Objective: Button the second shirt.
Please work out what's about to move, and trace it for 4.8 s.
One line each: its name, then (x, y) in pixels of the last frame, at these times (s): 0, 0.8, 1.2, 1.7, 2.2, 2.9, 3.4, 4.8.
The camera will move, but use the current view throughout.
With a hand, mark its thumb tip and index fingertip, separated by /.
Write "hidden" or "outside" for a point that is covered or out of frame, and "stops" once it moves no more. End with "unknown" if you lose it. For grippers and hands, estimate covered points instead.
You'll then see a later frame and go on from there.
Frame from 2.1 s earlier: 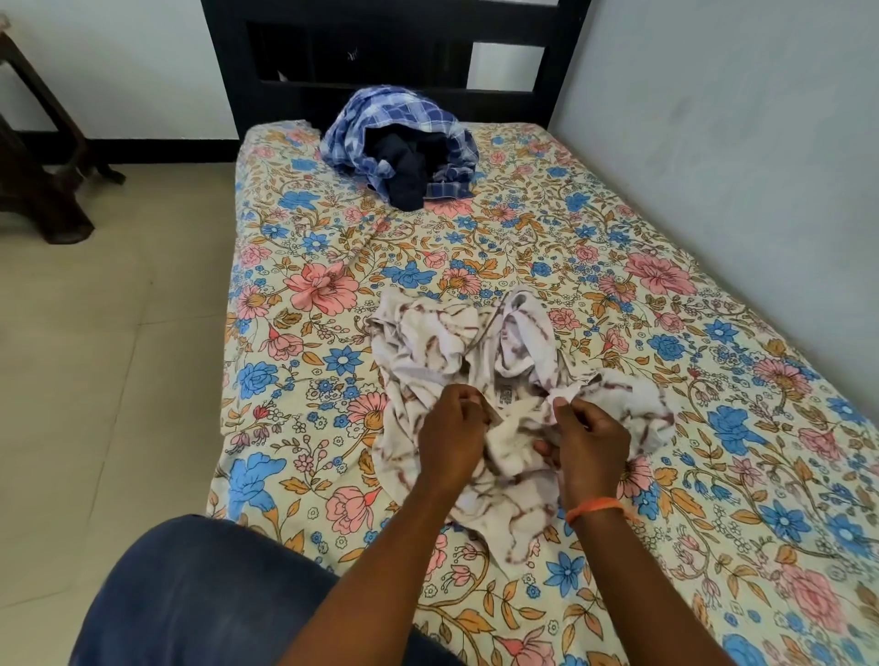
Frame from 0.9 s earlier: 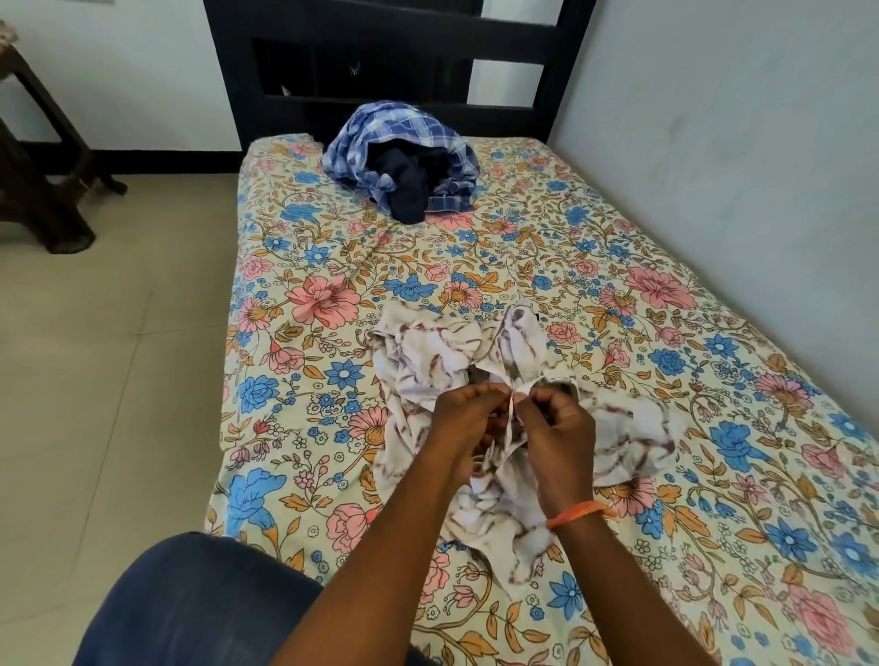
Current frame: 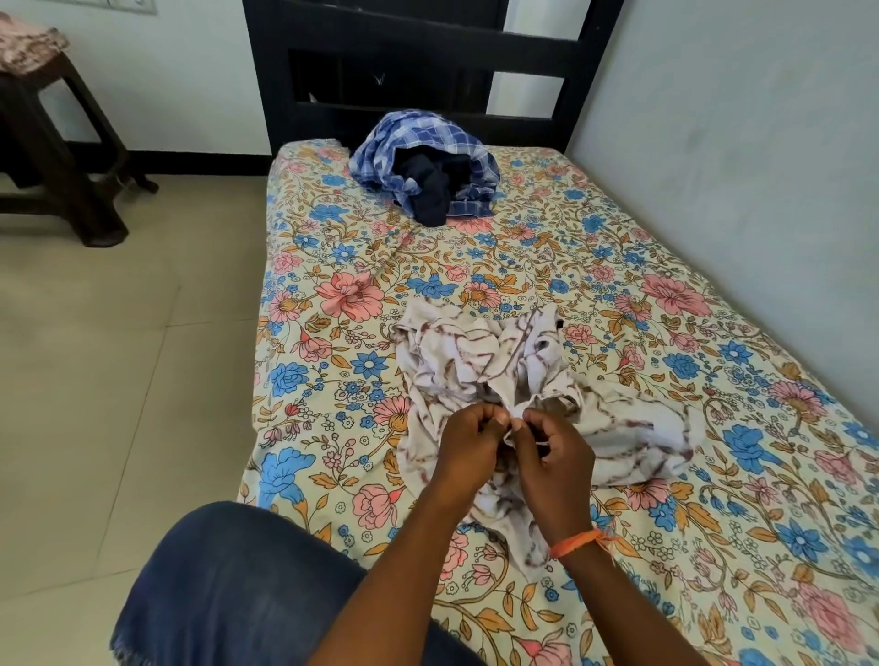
white shirt with brown pattern: (511, 401) (512, 405) (512, 406) (512, 405) (511, 405) (514, 407) (513, 405) (536, 410)
left hand: (500, 416)/(509, 432) (496, 422)/(513, 433) (502, 425)/(511, 431) (501, 430)/(501, 434) (493, 421)/(501, 437) (490, 422)/(498, 443) (491, 413)/(494, 421) (506, 320)/(469, 279)
right hand: (521, 421)/(516, 418) (511, 430)/(512, 428) (510, 431)/(511, 427) (507, 436)/(508, 427) (504, 441)/(507, 435) (507, 434)/(507, 433) (517, 425)/(515, 445) (573, 256)/(551, 248)

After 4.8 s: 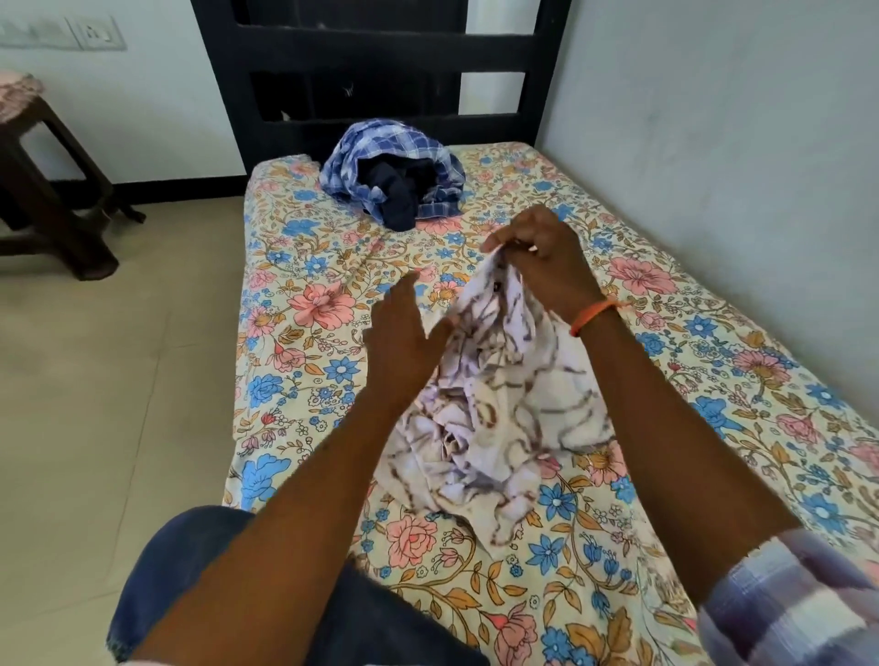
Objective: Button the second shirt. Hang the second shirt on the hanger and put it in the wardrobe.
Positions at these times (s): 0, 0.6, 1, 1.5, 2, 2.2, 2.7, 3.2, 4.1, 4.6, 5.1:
white shirt with brown pattern: (488, 398) (400, 373) (282, 342) outside hidden hidden hidden outside hidden hidden hidden
left hand: (453, 316)/(418, 281) (192, 187)/(172, 165) (144, 228)/(136, 232) outside unknown
right hand: (509, 251)/(487, 245) (409, 201)/(397, 191) (304, 195)/(316, 195) outside unknown

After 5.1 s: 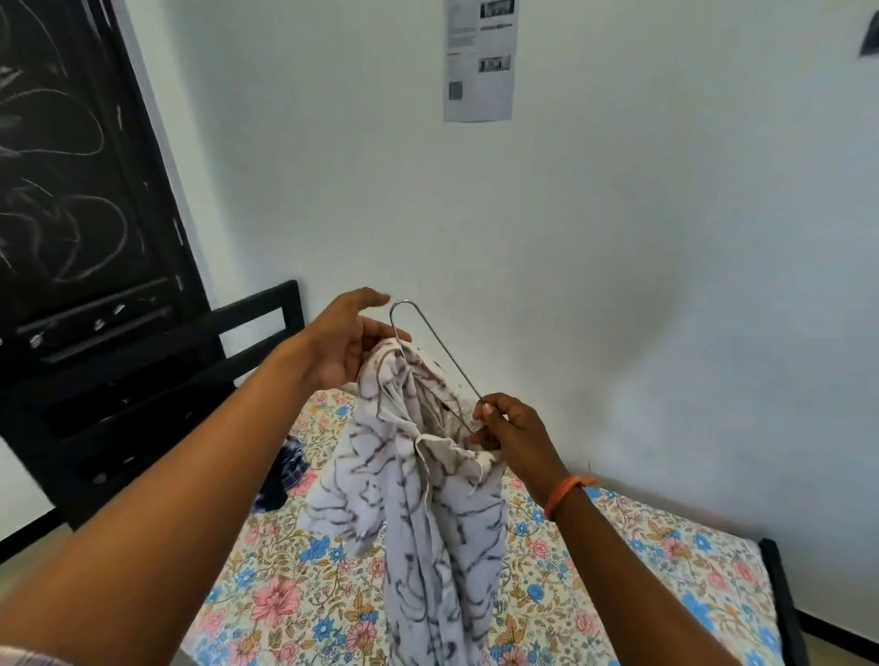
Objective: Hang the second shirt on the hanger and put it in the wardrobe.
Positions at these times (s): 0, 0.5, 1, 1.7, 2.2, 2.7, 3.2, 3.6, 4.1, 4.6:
white shirt with brown pattern: (426, 501) (444, 511) (498, 496) (580, 530) (593, 610) outside hidden hidden hidden hidden
metal wire hanger: (446, 398) (472, 409) (522, 403) (598, 437) (629, 502) hidden hidden hidden hidden hidden
left hand: (396, 307)/(409, 349) (431, 314)/(431, 364) (473, 335)/(464, 340) (574, 394)/(565, 391) (579, 436)/(578, 436) outside unknown
right hand: (487, 408)/(476, 423) (512, 421)/(501, 436) (558, 414)/(543, 422) (606, 410)/(587, 412) (653, 471)/(634, 458) unknown

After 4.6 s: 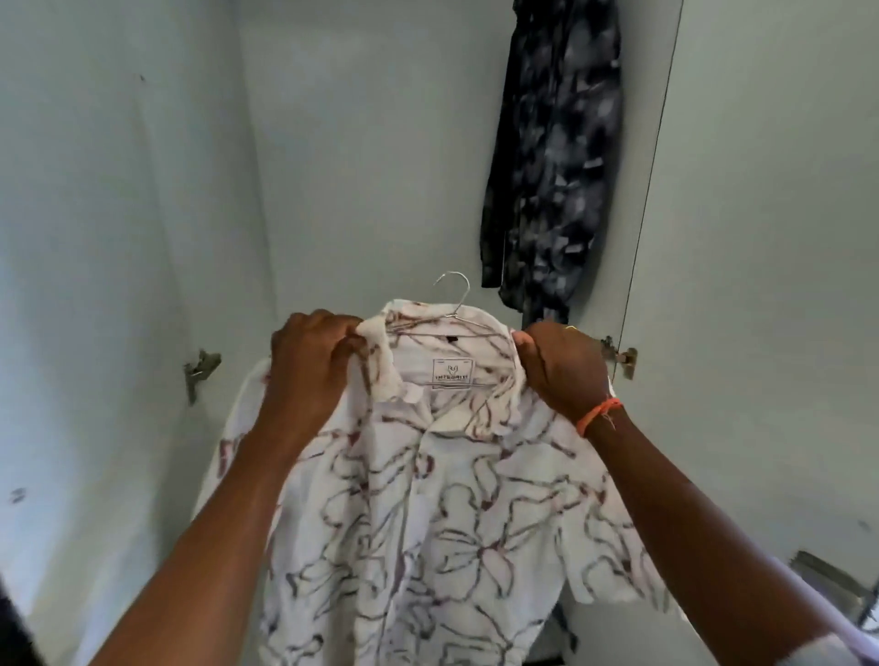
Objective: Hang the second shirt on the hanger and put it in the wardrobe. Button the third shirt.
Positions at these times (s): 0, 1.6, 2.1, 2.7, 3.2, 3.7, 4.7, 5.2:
white shirt with brown pattern: (439, 508) (507, 140) (536, 93) (532, 114) (528, 174) (528, 174) hidden hidden
metal wire hanger: (446, 324) outside outside outside hidden hidden hidden hidden
left hand: (348, 339)/(358, 333) (487, 82)/(479, 76) (521, 77)/(515, 62) (509, 89)/(502, 74) (418, 238)/(415, 232) (322, 429)/(318, 423) unknown
right hand: (524, 327)/(533, 346) outside unknown

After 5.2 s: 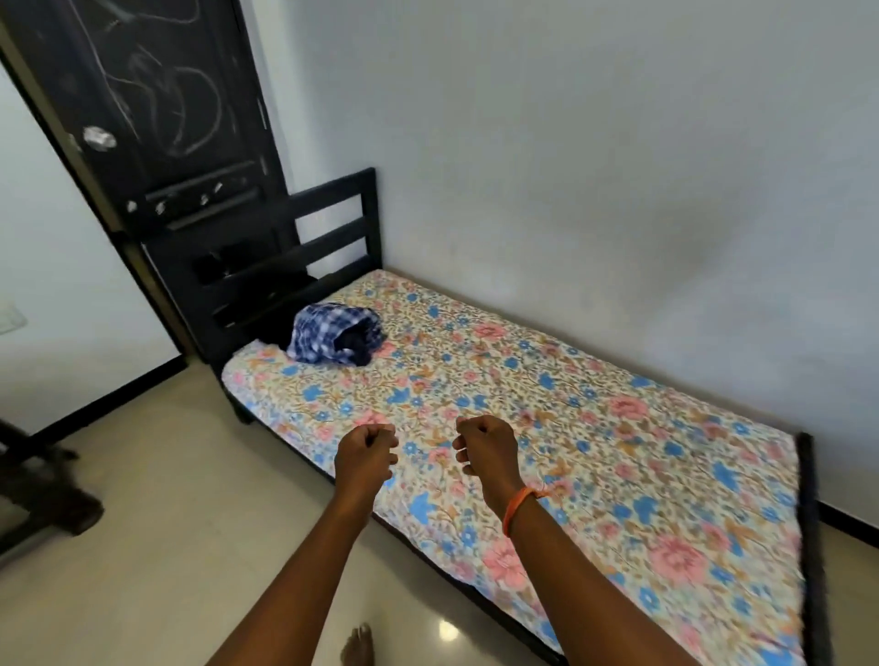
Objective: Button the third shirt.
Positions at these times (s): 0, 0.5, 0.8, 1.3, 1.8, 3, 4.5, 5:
blue plaid shirt: (330, 334) (330, 334) (330, 334) (333, 327) (318, 298) (346, 257) (413, 283) (364, 305)
left hand: (391, 428)/(396, 436) (299, 303)/(300, 311) (292, 296)/(292, 303) (296, 310)/(299, 310) (288, 285)/(291, 284) (344, 208)/(337, 215) (349, 302)/(350, 306) (376, 221)/(390, 217)
right hand: (459, 419)/(458, 437) (345, 310)/(346, 313) (330, 310)/(328, 308) (333, 313)/(341, 317) (333, 272)/(327, 272) (391, 218)/(394, 229) (433, 188)/(426, 204) (374, 228)/(388, 245)

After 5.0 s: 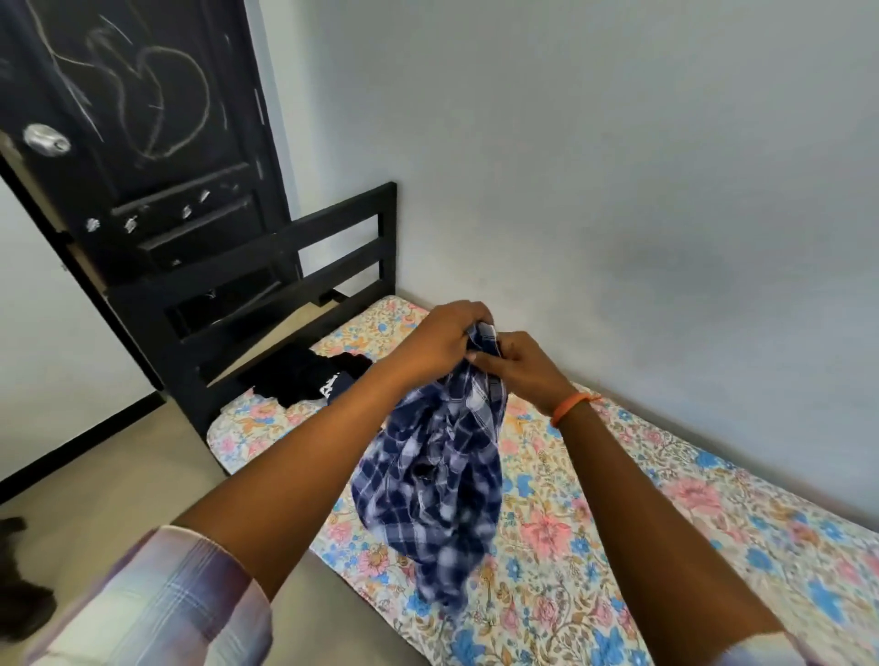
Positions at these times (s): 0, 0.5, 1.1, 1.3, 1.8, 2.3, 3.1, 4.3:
blue plaid shirt: (439, 467) (453, 446) (426, 425) (417, 462) (421, 486) (453, 490) (462, 489) (474, 487)
left hand: (462, 339)/(487, 338) (348, 339)/(377, 331) (385, 369)/(384, 336) (385, 492)/(378, 480) (378, 507)/(373, 497) (444, 524)/(442, 525) (481, 531)/(471, 539) (481, 539)/(478, 542)
right hand: (462, 353)/(474, 370) (524, 319)/(539, 351) (440, 325)/(465, 303) (437, 446)/(454, 432) (437, 482)/(440, 480) (478, 463)/(484, 476) (501, 503)/(499, 499) (569, 481)/(569, 483)

